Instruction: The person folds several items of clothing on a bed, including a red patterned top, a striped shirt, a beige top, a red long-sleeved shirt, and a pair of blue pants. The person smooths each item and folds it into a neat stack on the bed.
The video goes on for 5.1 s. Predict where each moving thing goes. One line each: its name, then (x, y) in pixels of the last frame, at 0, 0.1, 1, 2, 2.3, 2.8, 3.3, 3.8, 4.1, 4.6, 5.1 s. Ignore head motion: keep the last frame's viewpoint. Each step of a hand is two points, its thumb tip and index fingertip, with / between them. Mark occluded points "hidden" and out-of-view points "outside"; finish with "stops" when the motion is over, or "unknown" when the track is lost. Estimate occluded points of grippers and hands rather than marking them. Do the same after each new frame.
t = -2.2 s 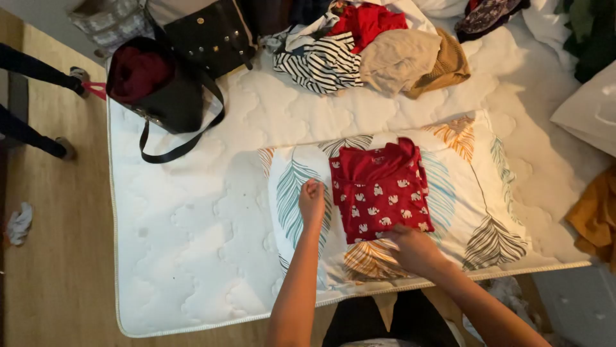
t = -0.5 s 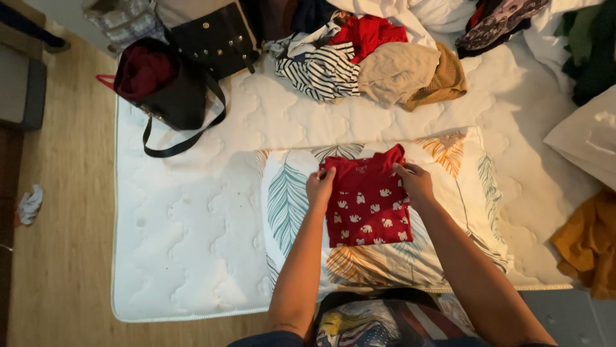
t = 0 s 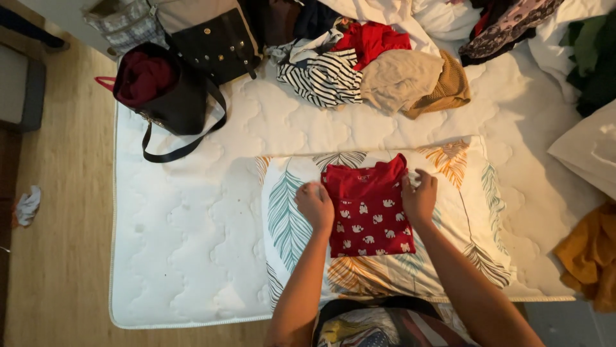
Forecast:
red elephant-print top: (369, 209) (366, 209) (286, 205) (240, 210) (226, 212) stops
black-and-white striped shirt: (322, 78) (322, 78) (322, 78) (322, 78) (322, 78) (322, 78) (322, 78) (339, 68) (336, 62) (377, 151) (383, 172)
left hand: (321, 187)/(313, 184) (328, 194)/(323, 194) (245, 228)/(244, 199) (271, 222)/(258, 212) (308, 208)/(283, 200) (370, 194)/(352, 171) (366, 140)/(355, 122) (381, 82)/(371, 80) (355, 93)/(352, 96) (368, 181)/(378, 175) (390, 180)/(393, 159)
right hand: (402, 178)/(415, 170) (399, 189)/(410, 182) (304, 223)/(295, 190) (283, 223)/(278, 204) (317, 219)/(317, 196) (387, 194)/(396, 171) (395, 169)/(410, 148) (402, 161)/(417, 141) (400, 162)/(413, 142) (406, 175)/(404, 154) (407, 176)/(412, 154)

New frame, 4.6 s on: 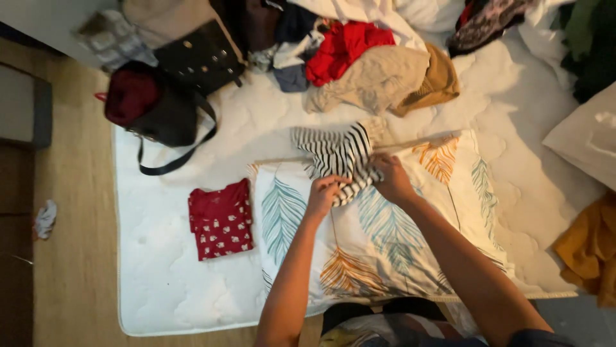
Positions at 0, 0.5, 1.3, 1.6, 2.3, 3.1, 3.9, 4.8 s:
black-and-white striped shirt: (342, 157) (327, 179) (335, 216) (333, 210) (305, 222) (348, 210) (331, 217) (370, 212)
left hand: (337, 187)/(347, 180) (339, 190)/(340, 170) (204, 192)/(207, 191) (295, 191)/(286, 182) (321, 214)/(330, 200) (305, 187)/(286, 170) (317, 206)/(309, 181) (295, 204)/(289, 199)
right hand: (374, 180)/(370, 159) (354, 187)/(354, 164) (459, 198)/(457, 173) (382, 174)/(382, 162) (328, 208)/(337, 181) (388, 155)/(394, 130) (324, 194)/(329, 163) (444, 167)/(459, 152)

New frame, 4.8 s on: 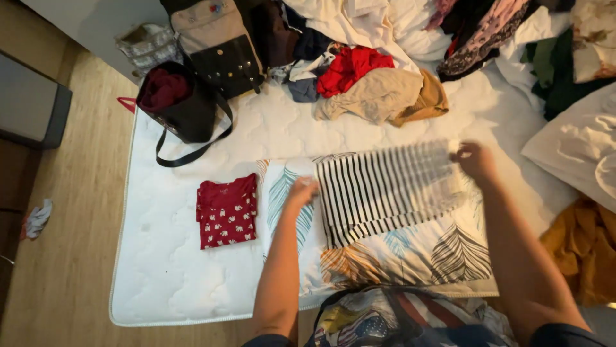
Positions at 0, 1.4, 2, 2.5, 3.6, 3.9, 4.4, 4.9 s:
left hand: (318, 182)/(312, 179) (332, 234)/(324, 230) (329, 218)/(319, 221) (322, 211)/(312, 203) (402, 184)/(396, 161) (437, 212)/(430, 187) (398, 173)/(386, 157) (325, 184)/(312, 170)
right hand: (449, 155)/(461, 145) (456, 182)/(457, 177) (449, 196)/(449, 201) (446, 193)/(445, 197) (433, 189)/(442, 194) (428, 197)/(443, 196) (434, 192)/(437, 190) (433, 194)/(434, 191)

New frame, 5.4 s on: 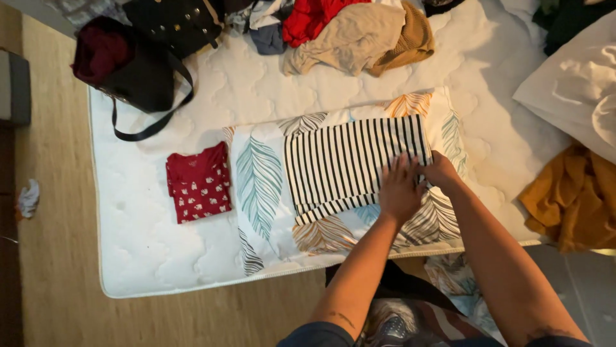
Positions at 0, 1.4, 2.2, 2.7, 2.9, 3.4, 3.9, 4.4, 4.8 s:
black-and-white striped shirt: (356, 166) (359, 168) (358, 170) (363, 170) (359, 167) (326, 169) (324, 181) stops
left hand: (421, 181)/(410, 154) (362, 150)/(348, 129) (283, 144)/(290, 137) (277, 142)/(273, 132) (340, 164)/(332, 142) (324, 148)/(336, 148) (310, 184)/(301, 177) (303, 183)/(302, 171) (316, 180)/(314, 179)
right hand: (415, 170)/(417, 156) (416, 170)/(420, 161) (418, 168)/(421, 160) (422, 169)/(423, 162) (424, 172)/(424, 162) (339, 188)/(346, 170) (334, 201)/(333, 189) (345, 186)/(345, 180) (343, 167)/(352, 159)

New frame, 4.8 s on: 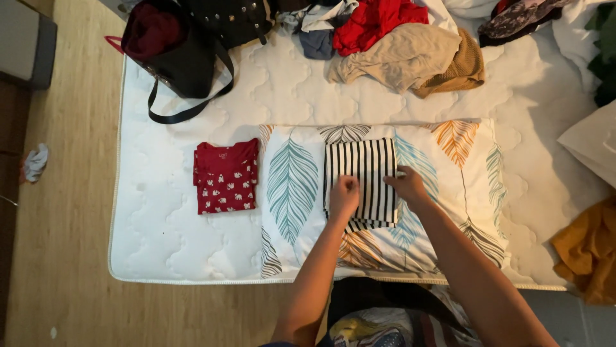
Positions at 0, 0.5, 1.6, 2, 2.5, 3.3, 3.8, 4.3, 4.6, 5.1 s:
black-and-white striped shirt: (361, 182) (403, 154) (382, 180) (383, 179) (383, 184) (361, 170) (354, 149) (335, 158) (301, 115) (283, 80)
left hand: (357, 184)/(354, 183) (319, 160)/(359, 150) (342, 165)/(336, 166) (346, 150)/(348, 144) (347, 170)/(330, 152) (321, 170)/(325, 154) (309, 169)/(315, 166) (299, 168)/(287, 137) (278, 129)/(273, 107) (269, 106)/(251, 91)
right hand: (386, 175)/(394, 168) (381, 196)/(366, 182) (421, 183)/(434, 176) (425, 159)/(432, 152) (423, 177)/(439, 171) (369, 193)/(364, 164) (367, 159)/(358, 153) (378, 144)/(368, 138) (324, 116)/(324, 86) (317, 95)/(323, 78)

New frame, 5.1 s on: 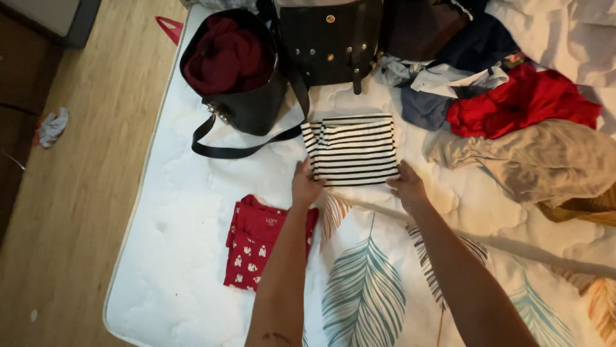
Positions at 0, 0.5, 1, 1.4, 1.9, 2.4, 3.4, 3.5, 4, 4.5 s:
black-and-white striped shirt: (351, 150) (350, 160) (327, 167) stops
beige top: (534, 159) (534, 159) (534, 159) (534, 189) (489, 293) outside outside outside outside outside
left hand: (325, 177)/(307, 153) (360, 186)/(328, 171) (452, 225)/(447, 201) (479, 212)/(477, 218) (485, 332)/(483, 294) (433, 345)/(444, 324) outside outside outside outside
right hand: (389, 179)/(400, 156) (427, 223)/(422, 197) (500, 235)/(506, 212) (511, 234)/(511, 227) (530, 277)/(513, 272) outside outside outside outside outside

